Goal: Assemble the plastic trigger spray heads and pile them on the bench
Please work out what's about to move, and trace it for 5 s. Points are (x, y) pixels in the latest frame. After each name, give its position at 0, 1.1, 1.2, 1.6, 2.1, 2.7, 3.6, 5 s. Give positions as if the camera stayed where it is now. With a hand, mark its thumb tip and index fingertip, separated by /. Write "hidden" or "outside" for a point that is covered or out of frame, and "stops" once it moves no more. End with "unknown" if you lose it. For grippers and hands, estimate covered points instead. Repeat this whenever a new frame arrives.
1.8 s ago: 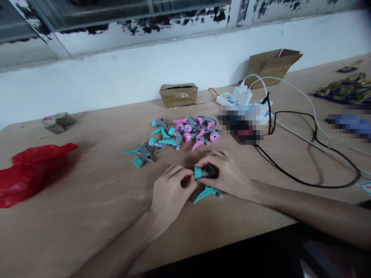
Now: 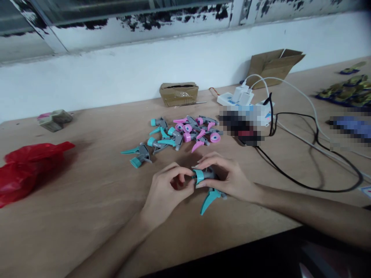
teal and grey trigger spray head: (209, 184) (215, 190) (216, 190) (216, 192) (153, 175) (143, 170) stops
teal and grey trigger spray head: (175, 139) (175, 139) (175, 139) (175, 139) (175, 139) (175, 139) (216, 169) (214, 188)
left hand: (192, 181)/(194, 179) (195, 184)/(197, 186) (194, 182)/(199, 181) (204, 194)/(204, 175) (144, 185)/(139, 174) (129, 160)/(121, 151) (211, 192)/(207, 197) (206, 186)/(194, 180)
right hand: (201, 188)/(198, 170) (205, 192)/(215, 176) (207, 188)/(215, 173) (210, 192)/(209, 173) (201, 176)/(202, 169) (202, 172)/(203, 172) (205, 171)/(203, 152) (203, 194)/(191, 175)

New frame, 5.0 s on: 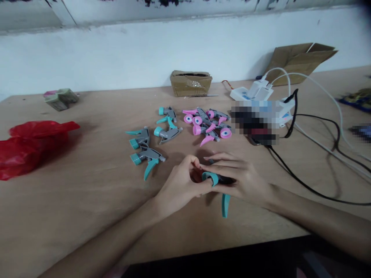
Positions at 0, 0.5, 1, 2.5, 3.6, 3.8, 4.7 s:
teal and grey trigger spray head: (220, 184) (219, 182) (219, 180) stops
left hand: (213, 181)/(200, 173) (210, 181)/(204, 170) (204, 176)/(204, 178) (202, 170)/(201, 170) (207, 176)/(207, 171) (209, 178)/(208, 173) (206, 177)/(207, 176)
right hand: (209, 189)/(199, 168) (209, 184)/(198, 165) (211, 174)/(205, 165) (208, 185)/(205, 163) (210, 186)/(207, 166) (210, 185)/(207, 166) (208, 183)/(204, 166)

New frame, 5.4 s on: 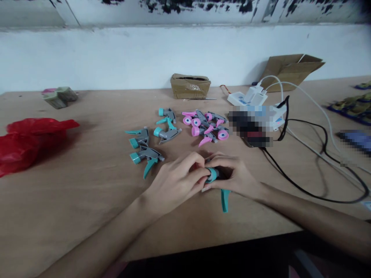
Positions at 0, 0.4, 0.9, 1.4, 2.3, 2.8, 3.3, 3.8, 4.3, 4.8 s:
teal and grey trigger spray head: (219, 180) (219, 180) (201, 177) (166, 157) (174, 153) stops
teal and grey trigger spray head: (168, 134) (168, 134) (168, 134) (168, 134) (223, 162) (226, 162) (226, 166) (222, 167) (221, 168) (219, 165)
small white washer: (208, 174) (209, 176) (193, 169) hidden hidden hidden hidden hidden hidden hidden
left hand: (204, 177)/(206, 177) (205, 176)/(209, 178) (176, 158)/(183, 154) (148, 137)/(155, 128) (231, 171)/(217, 162) (219, 166)/(218, 161) (222, 172)/(219, 166) (220, 172)/(216, 164) (216, 170)/(216, 164) (213, 169)/(214, 157)
right hand: (206, 192)/(202, 174) (206, 195)/(201, 173) (187, 185)/(188, 166) (164, 165)/(168, 145) (221, 171)/(218, 159) (220, 177)/(218, 157) (220, 182)/(215, 162) (217, 179)/(211, 160) (216, 176)/(210, 161) (215, 171)/(211, 159)

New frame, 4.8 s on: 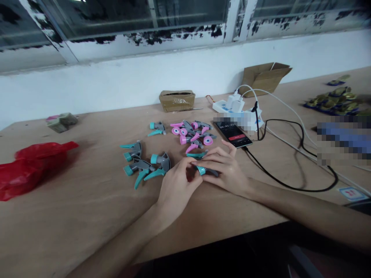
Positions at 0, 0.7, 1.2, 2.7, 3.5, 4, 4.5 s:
teal and grey trigger spray head: (206, 170) (203, 169) (203, 163) (209, 170) (206, 162) (205, 169) (152, 155)
small white washer: hidden hidden (199, 163) (204, 173) (205, 163) (201, 171) hidden
left hand: (198, 174)/(198, 163) (191, 174)/(192, 179) (196, 165)/(200, 170) (200, 175)/(202, 174) (199, 169)/(205, 165) (208, 176)/(202, 164) (151, 157)/(146, 153)
right hand: (199, 175)/(195, 165) (200, 174)/(193, 166) (205, 176)/(200, 159) (205, 184)/(199, 168) (205, 175)/(201, 159) (203, 178)/(201, 165) (203, 174)/(204, 158)

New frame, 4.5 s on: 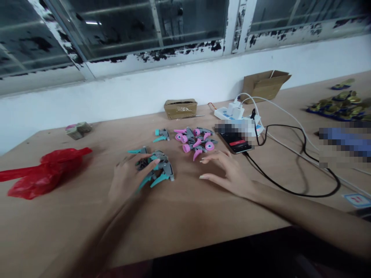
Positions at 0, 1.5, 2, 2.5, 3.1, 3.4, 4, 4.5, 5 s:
teal and grey trigger spray head: (163, 134) (193, 156) (205, 168) (208, 180) (204, 188) (205, 185) stops
left hand: (157, 161)/(152, 157) (188, 151)/(187, 151) (190, 172)/(192, 162) (204, 183)/(200, 176) (202, 190)/(201, 181) (203, 187)/(202, 178) (203, 186)/(202, 180) (202, 184)/(204, 178) (199, 186)/(201, 176)
right hand: (204, 177)/(205, 163) (204, 178)/(206, 151) (205, 174)/(200, 164) (206, 182)/(201, 175) (205, 185)/(200, 181) (204, 183)/(202, 179) (203, 185)/(199, 180) (205, 183)/(197, 179) (204, 181)/(198, 179)

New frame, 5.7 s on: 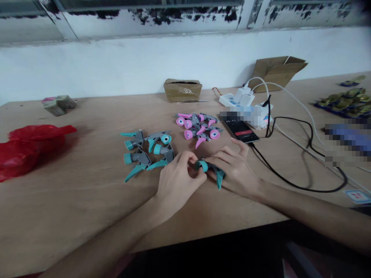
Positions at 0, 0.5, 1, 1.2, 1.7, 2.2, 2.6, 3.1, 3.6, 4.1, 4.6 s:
teal and grey trigger spray head: (210, 170) (208, 168) (212, 156) (214, 151) (213, 160) (212, 163) (212, 162) (213, 163) (214, 164) (213, 166) (211, 163)
small white washer: hidden hidden (190, 156) (195, 153) (200, 159) (200, 161) stops
left hand: (198, 170)/(197, 164) (194, 167)/(193, 172) (185, 162)/(185, 167) (188, 158)/(189, 161) (196, 158)/(192, 163) (198, 158)/(193, 161) (197, 161)/(199, 162) (194, 165)/(198, 163) stops
right hand: (210, 168)/(204, 163) (207, 167)/(203, 159) (212, 158)/(209, 150) (213, 154)/(211, 146) (209, 166)/(204, 156) (206, 168)/(200, 159) stops

